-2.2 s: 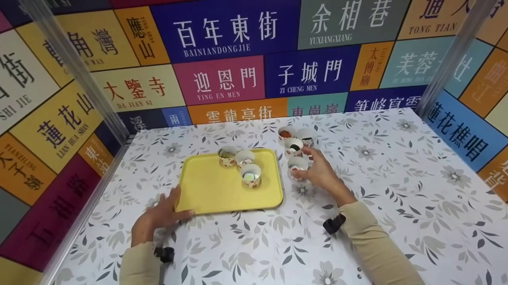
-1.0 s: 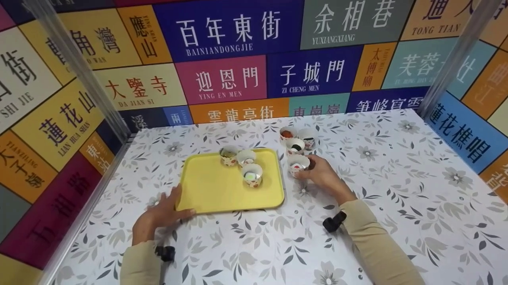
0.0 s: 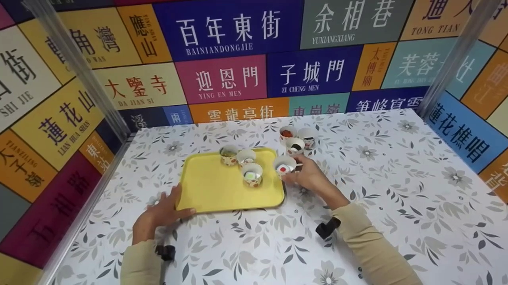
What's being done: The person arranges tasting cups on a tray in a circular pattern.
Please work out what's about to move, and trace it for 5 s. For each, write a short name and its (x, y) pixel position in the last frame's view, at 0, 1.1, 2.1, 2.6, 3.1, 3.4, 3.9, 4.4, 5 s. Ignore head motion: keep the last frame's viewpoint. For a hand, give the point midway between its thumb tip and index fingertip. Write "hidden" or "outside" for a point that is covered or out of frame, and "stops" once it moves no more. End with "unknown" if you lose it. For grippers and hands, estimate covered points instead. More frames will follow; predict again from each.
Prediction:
paper cup with red-centered sushi: (285, 167) (263, 185) (246, 192) (243, 190) stops
right hand: (290, 163) (270, 183) (254, 190) (251, 189) (252, 189) (253, 189) (261, 175) (276, 156) (296, 138)

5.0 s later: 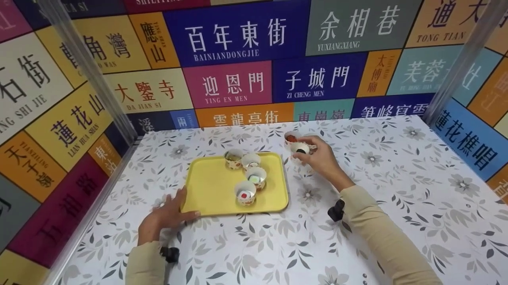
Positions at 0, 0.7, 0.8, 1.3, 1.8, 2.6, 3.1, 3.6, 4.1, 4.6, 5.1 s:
paper cup with dark seaweed roll: (312, 143) (312, 143) (312, 143) (312, 143) (312, 143) (311, 142) (311, 142) (313, 142) (320, 141) (322, 138) (309, 140)
right hand: (301, 143) (316, 135) (316, 135) (319, 133) (319, 136) (319, 134) (320, 135) (320, 137) (325, 137) (326, 137) (312, 137)

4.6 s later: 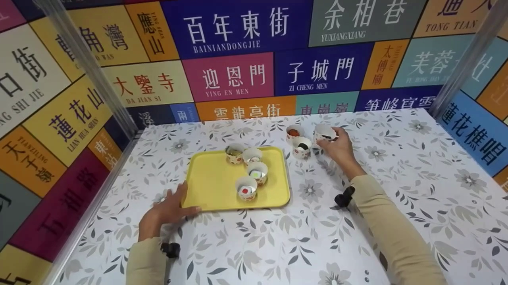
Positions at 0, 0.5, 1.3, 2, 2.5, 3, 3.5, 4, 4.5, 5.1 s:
paper cup with dark seaweed roll: (325, 133) (311, 135) (278, 149) (256, 159) (241, 160) (227, 170) (224, 177) (224, 184) stops
right hand: (329, 131) (315, 131) (282, 143) (260, 153) (243, 154) (230, 165) (227, 172) (229, 179) (230, 180) (239, 163)

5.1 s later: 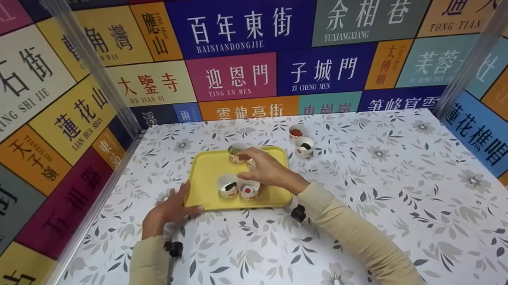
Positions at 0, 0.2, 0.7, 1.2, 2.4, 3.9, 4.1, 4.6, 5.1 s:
paper cup with black-topped sushi: (304, 146) (304, 146) (304, 146) (304, 146) (304, 146) (306, 149) (305, 149) (299, 145) (292, 144)
right hand: (241, 162) (251, 155) (275, 140) (289, 136) (315, 136) (310, 140) (308, 140) (303, 136) (295, 138)

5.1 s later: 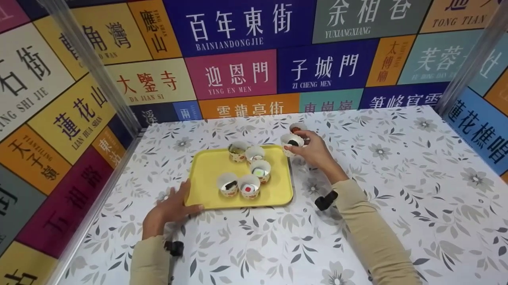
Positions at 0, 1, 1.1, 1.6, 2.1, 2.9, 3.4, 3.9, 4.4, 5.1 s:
paper cup with black-topped sushi: (292, 143) (278, 149) (276, 150) (265, 153) (251, 152) (230, 155) (219, 158) (214, 161) (213, 170) (214, 175)
right hand: (295, 136) (281, 142) (279, 143) (269, 145) (254, 145) (232, 149) (221, 153) (217, 154) (219, 166) (220, 170)

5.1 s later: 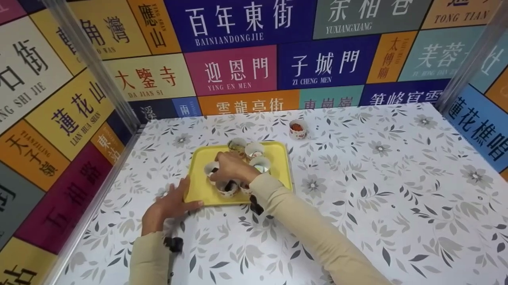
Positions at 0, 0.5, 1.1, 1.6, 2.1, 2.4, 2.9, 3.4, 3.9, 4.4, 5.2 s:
paper cup with orange roe sushi: (298, 128) (298, 128) (298, 128) (298, 128) (298, 128) (298, 128) (298, 128) (298, 127) (297, 128) (291, 127) (269, 124)
right hand: (219, 167) (224, 148) (246, 132) (271, 129) (291, 121) (299, 119) (309, 121) (306, 123) (303, 125) (297, 122) (273, 118)

